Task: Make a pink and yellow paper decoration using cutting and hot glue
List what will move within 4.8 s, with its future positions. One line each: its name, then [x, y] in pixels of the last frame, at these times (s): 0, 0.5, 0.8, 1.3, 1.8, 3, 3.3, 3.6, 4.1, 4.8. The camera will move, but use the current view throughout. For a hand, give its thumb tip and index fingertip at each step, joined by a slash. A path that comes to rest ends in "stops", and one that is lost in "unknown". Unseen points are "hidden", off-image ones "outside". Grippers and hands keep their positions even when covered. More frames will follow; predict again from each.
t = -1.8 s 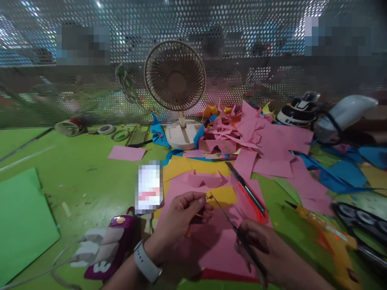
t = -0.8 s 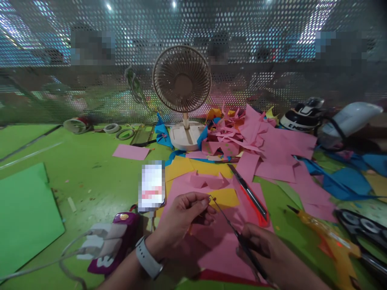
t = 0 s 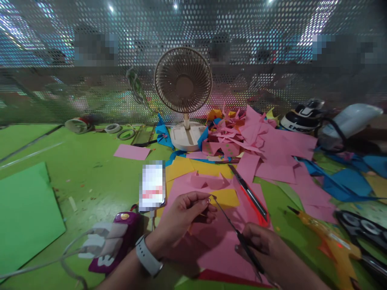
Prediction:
left hand: [211, 201]/[212, 201] [210, 201]/[212, 196] [212, 201]/[212, 199] [212, 202]/[212, 199] [212, 203]/[213, 211] [210, 200]/[211, 202] [210, 201]/[212, 204] [213, 203]/[215, 208] [214, 204]/[216, 209] [211, 202]/[212, 209]

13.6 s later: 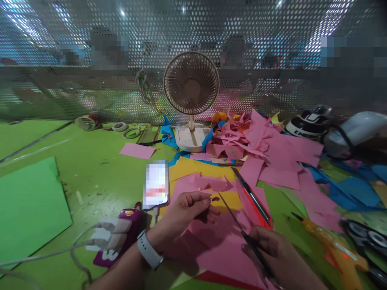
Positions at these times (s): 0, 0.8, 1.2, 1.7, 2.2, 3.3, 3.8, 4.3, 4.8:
right hand: [236, 249]/[252, 253] [233, 253]/[251, 257] [233, 255]/[250, 255] [235, 254]/[252, 257] [234, 255]/[252, 257] [235, 255]/[253, 258] [234, 258]/[251, 258] [235, 252]/[254, 254] [235, 252]/[253, 257]

